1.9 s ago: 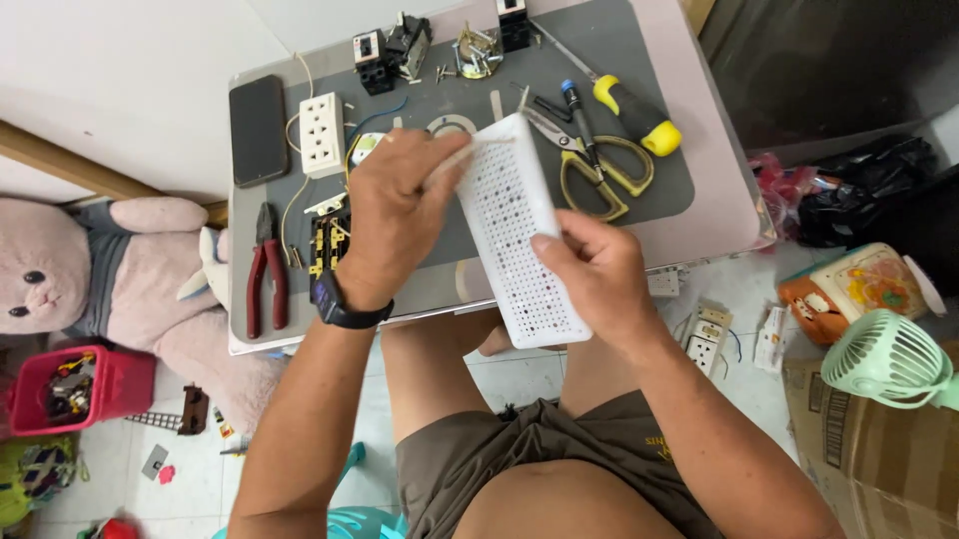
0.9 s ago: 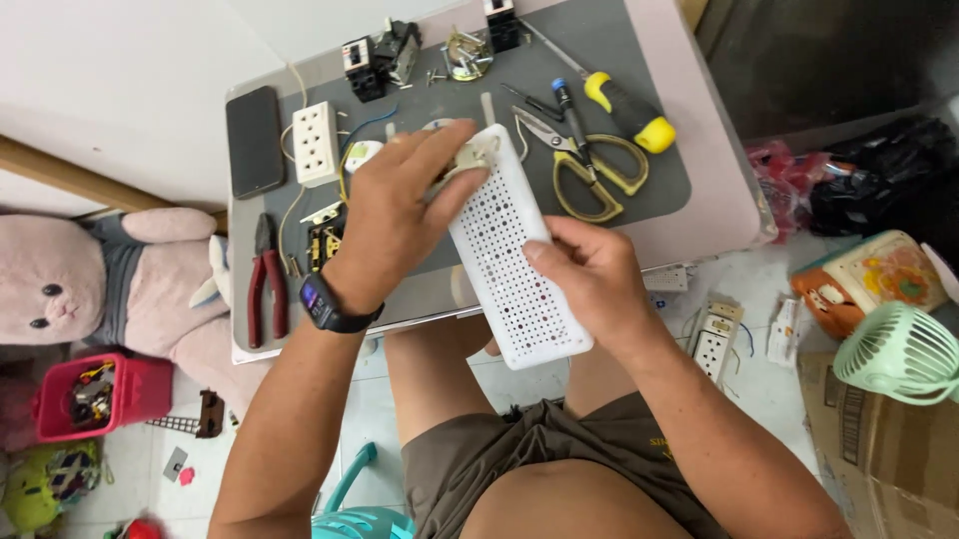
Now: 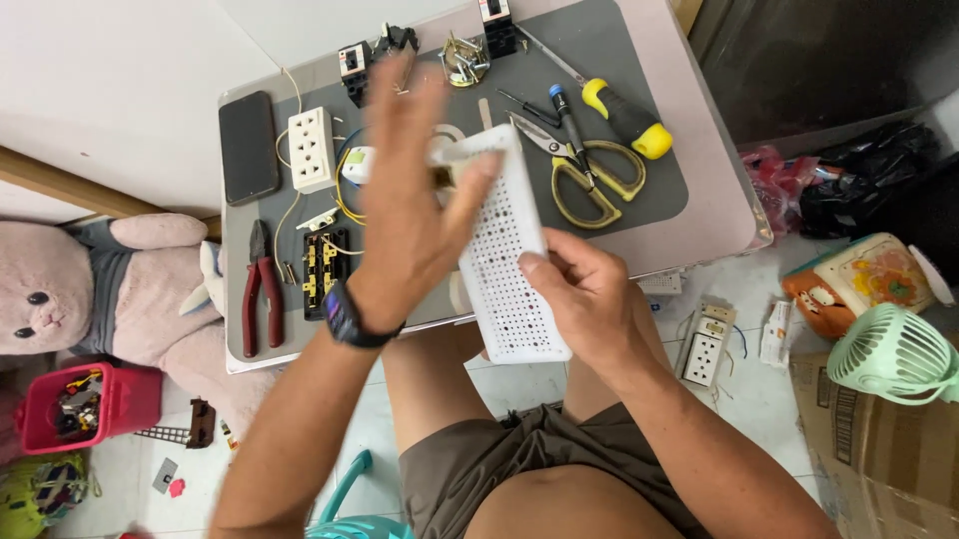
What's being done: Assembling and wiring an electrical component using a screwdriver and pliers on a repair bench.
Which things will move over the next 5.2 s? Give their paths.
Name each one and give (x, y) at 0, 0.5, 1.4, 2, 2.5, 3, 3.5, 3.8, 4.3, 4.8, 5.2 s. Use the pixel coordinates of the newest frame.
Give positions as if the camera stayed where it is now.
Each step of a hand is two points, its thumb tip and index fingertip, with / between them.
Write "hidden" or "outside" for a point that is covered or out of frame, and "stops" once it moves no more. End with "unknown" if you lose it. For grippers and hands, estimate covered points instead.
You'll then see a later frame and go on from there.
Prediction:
white perforated plastic board: (503, 246) (438, 280) (441, 252) (475, 250) (472, 270) (460, 251) (466, 266) (474, 263) (504, 267) stops
cream fuse holder with brass clips: (447, 175) (407, 206) (435, 201) (470, 187) (480, 191) (452, 181) (460, 212) (462, 211) (482, 215) stops
left hand: (496, 154)/(443, 66) (464, 244)/(398, 145) (479, 253)/(388, 167) (508, 237)/(440, 166) (466, 212)/(427, 160) (436, 183)/(416, 143) (451, 231)/(440, 185) (448, 227)/(443, 190) (467, 230)/(460, 199) (462, 236)/(454, 205) (459, 236)/(448, 204)
right hand: (528, 261)/(513, 237) (504, 216)/(507, 156) (518, 208)/(526, 223) (488, 193)/(480, 174) (491, 205)/(484, 172) (466, 212)/(461, 156) (493, 212)/(508, 112) (492, 210)/(500, 120) (524, 201)/(521, 144) (507, 222)/(500, 181) (523, 219)/(527, 203)

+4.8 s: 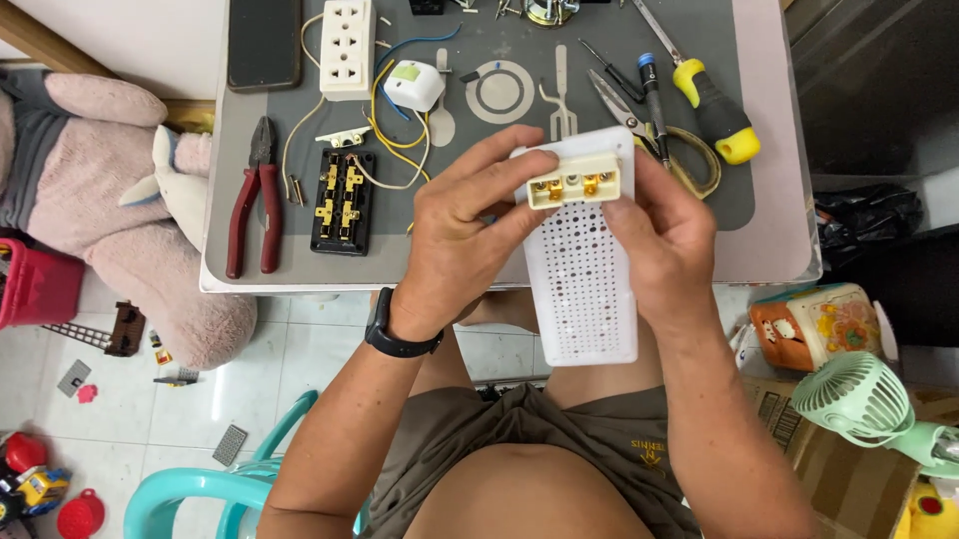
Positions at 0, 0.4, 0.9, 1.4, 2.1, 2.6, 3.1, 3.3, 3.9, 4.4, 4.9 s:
white perforated plastic board: (583, 250) (589, 251) (589, 257) (596, 259) (589, 266) (577, 251) (553, 242) stops
cream fuse holder with brass clips: (572, 184) (580, 184) (583, 186) (594, 198) (579, 188) (563, 156) (563, 145) (552, 151) (541, 152) stops
left hand: (547, 201)/(554, 163) (547, 200)/(555, 161) (545, 205)/(559, 159) (549, 214)/(570, 175) (549, 207)/(557, 165) (553, 186)/(552, 137) (545, 164)/(555, 120) (534, 173)/(548, 134) (521, 176)/(537, 149) (517, 177)/(510, 175) (518, 168)/(523, 167)
right hand: (610, 199)/(599, 148) (627, 200)/(624, 181) (630, 200)/(623, 170) (641, 210)/(627, 194) (622, 186)/(613, 215) (597, 159)/(585, 196) (583, 145)/(586, 211) (573, 152)/(584, 210) (560, 154)/(607, 220) (584, 94)/(581, 98) (563, 151)/(562, 119)

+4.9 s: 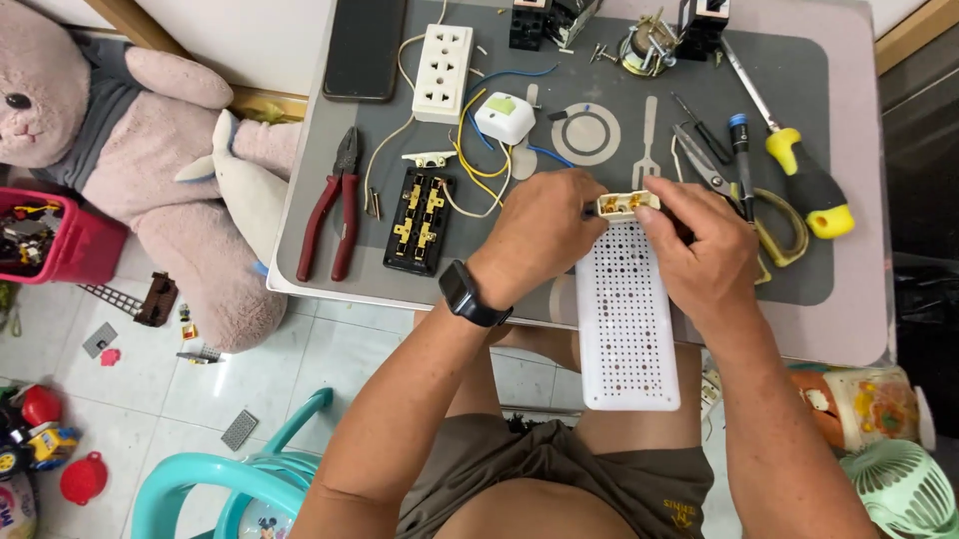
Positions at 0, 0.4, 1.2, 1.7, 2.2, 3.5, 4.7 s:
white perforated plastic board: (626, 304) (627, 295) (627, 300) (628, 301) (628, 298) (649, 293) (638, 306)
cream fuse holder with brass clips: (626, 205) (629, 205) (631, 209) (632, 209) (632, 208) (650, 207) (643, 211)
black switch base with brass contacts: (420, 220) (420, 220) (416, 142) (380, 153) hidden (365, 171) (365, 171)
black precision screwdriver with blue cap: (743, 162) (743, 162) (743, 162) (743, 162) (743, 162) (763, 138) (824, 247)
small metal screw: hidden hidden (435, 198) (435, 198) hidden hidden (631, 267)
left hand: (595, 217)/(598, 216) (487, 190)/(489, 143) (401, 169)/(400, 117) (375, 180)/(378, 124) (417, 172)/(429, 171) (582, 207)/(614, 194) (620, 265)/(661, 218)
right hand: (647, 209)/(651, 178) (652, 205)/(647, 182) (652, 208)/(650, 185) (656, 207)/(651, 187) (654, 206)/(652, 183) (749, 134)/(771, 125) (839, 232)/(936, 181)

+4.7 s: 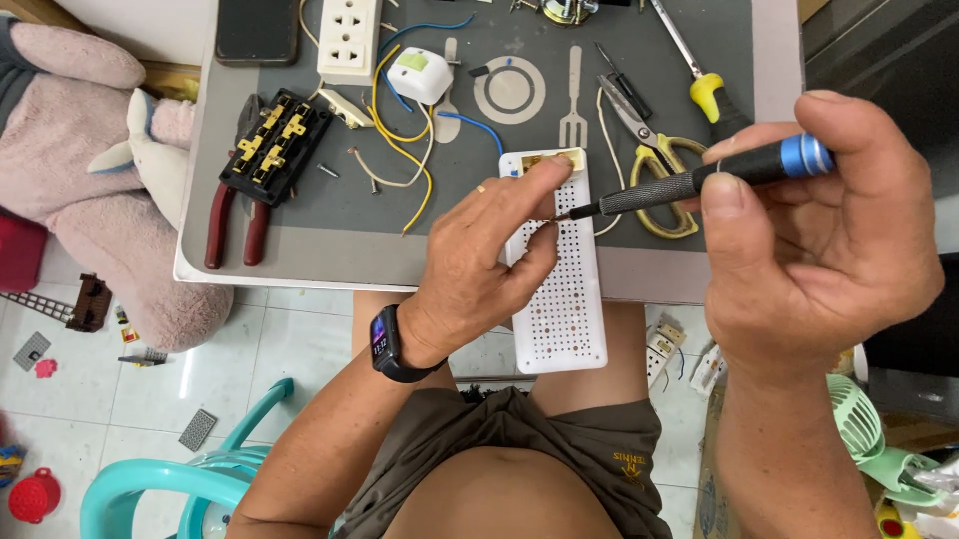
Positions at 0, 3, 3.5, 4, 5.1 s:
white perforated plastic board: (556, 264) (548, 221) (552, 223) (554, 234) (552, 265)
cream fuse holder with brass clips: (553, 163) (542, 145) (545, 146) (547, 151) (546, 161)
black precision screwdriver with blue cap: (697, 180) hidden hidden hidden (588, 112)
left hand: (536, 222)/(564, 168) (524, 155)/(527, 129) (527, 158)/(529, 131) (531, 161)/(530, 134) (523, 179)/(533, 150)

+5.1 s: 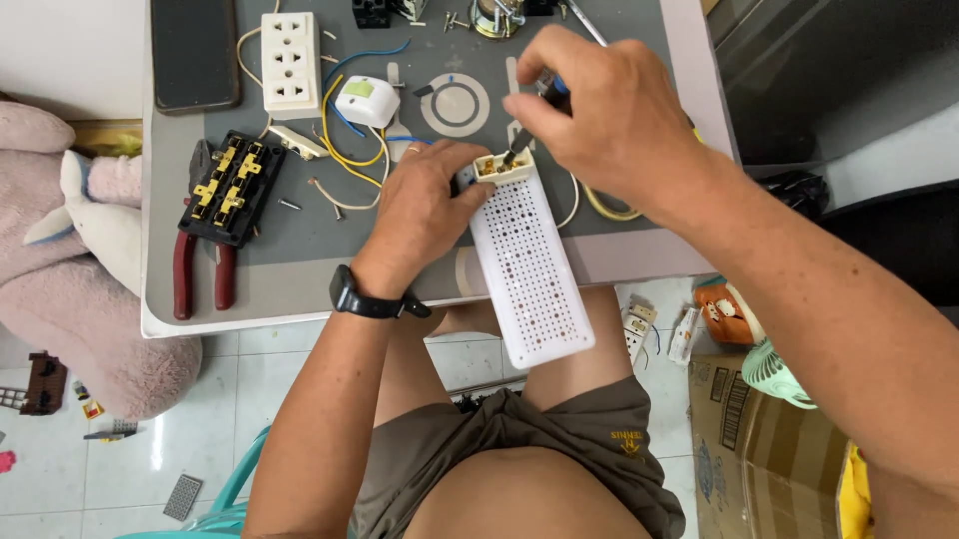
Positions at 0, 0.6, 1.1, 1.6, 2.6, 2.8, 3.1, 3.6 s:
black precision screwdriver with blue cap: (536, 117) (535, 109) (527, 116) (523, 136) (519, 127) (530, 136) (522, 131) (515, 132)
right hand: (516, 103)/(525, 74) (504, 95)/(499, 53) (538, 107)/(487, 47) (507, 111)/(558, 90) (500, 109)/(495, 91) (531, 129)/(543, 114) (516, 129)/(534, 114) (517, 133)/(533, 110)

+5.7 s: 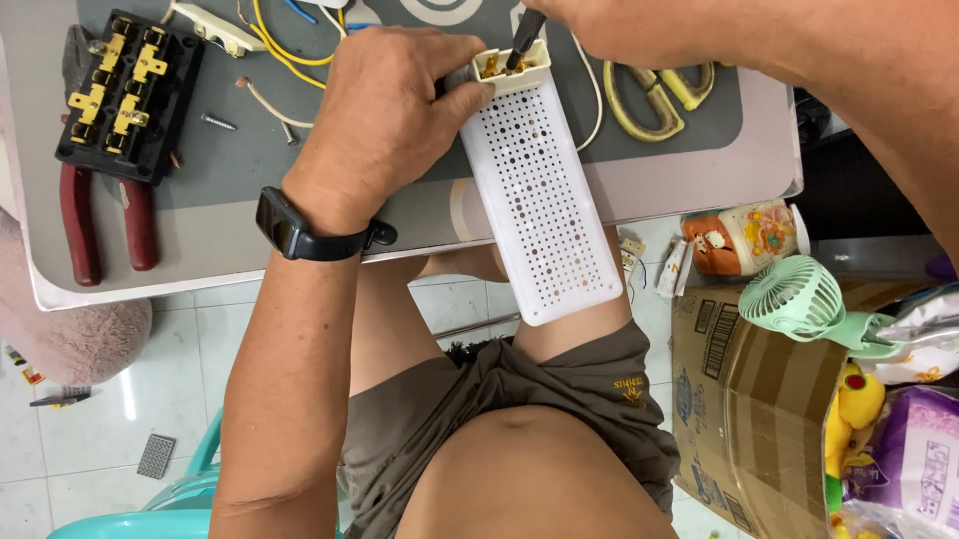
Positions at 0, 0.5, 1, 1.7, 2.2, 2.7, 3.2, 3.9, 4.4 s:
white perforated plastic board: (536, 187) (540, 175) (535, 177) (593, 199) (558, 267) (499, 249) (527, 140) (505, 110) (505, 110)
cream fuse holder with brass clips: (511, 67) (514, 56) (511, 51) (574, 97) (583, 219) (440, 221) outside outside outside
black precision screwdriver with blue cap: hidden hidden outside (646, 14) stops
left hand: (481, 85)/(444, 94) (480, 81)/(437, 90) (474, 76)/(433, 91) (571, 119)/(589, 61) (588, 222)/(601, 198) (546, 310)/(400, 163) (575, 73)/outside (494, 290)/(490, 250) outside

